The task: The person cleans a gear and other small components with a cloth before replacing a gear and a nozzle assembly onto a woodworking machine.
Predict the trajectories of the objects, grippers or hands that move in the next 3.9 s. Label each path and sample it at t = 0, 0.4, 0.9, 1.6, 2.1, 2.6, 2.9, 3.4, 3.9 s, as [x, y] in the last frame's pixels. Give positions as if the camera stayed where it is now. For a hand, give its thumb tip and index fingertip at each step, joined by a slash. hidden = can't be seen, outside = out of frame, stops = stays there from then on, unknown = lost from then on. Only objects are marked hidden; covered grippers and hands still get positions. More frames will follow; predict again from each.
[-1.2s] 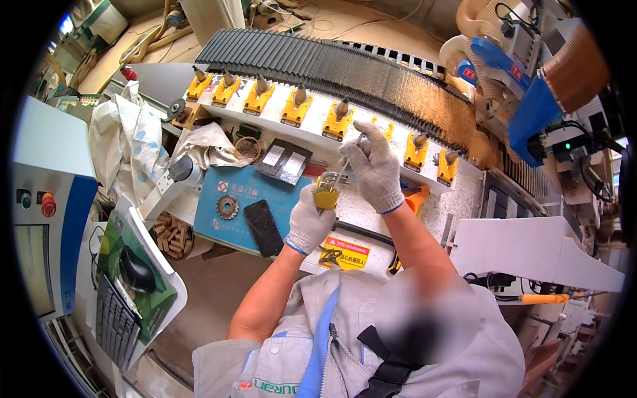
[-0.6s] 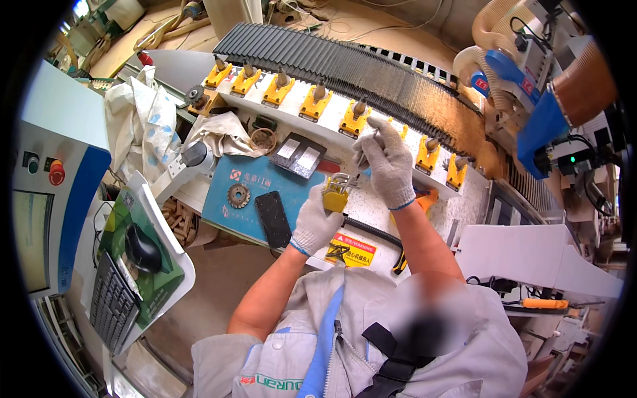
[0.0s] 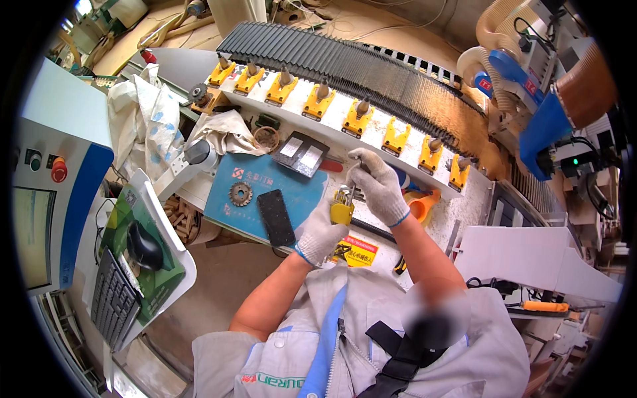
hex key set in yellow holder: [342, 209] [323, 194] [242, 151] [238, 154] stops
tapered tool holder with toothed cutter: [201, 96] [201, 96] [201, 96] [305, 114] [472, 175] [533, 269] [523, 214] [528, 169] [523, 174]
left hand: [344, 228]/[343, 207] [333, 201]/[332, 190] [249, 159]/[239, 149] [192, 91]/[180, 94] [426, 144]/[432, 134] [490, 252]/[500, 223] [484, 215]/[491, 206] [487, 155]/[508, 170] [500, 186]/[504, 156]
right hand: [356, 171]/[349, 160] [326, 200]/[330, 180] [355, 204]/[360, 188] [382, 242]/[390, 236] [441, 247]/[458, 217] [501, 271]/[521, 249] [504, 219]/[517, 203] [525, 159]/[521, 167] [533, 195]/[520, 169]

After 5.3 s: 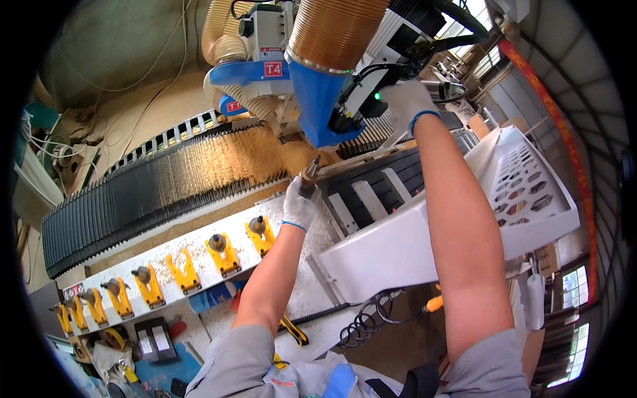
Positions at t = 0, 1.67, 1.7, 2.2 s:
left hand: [296, 178]/[300, 174] [295, 132]/[312, 127] [295, 132]/[312, 127] [285, 136]/[294, 137]
right hand: [383, 94]/[389, 97] [377, 98]/[390, 93] [375, 98]/[390, 93] [357, 81]/[374, 91]

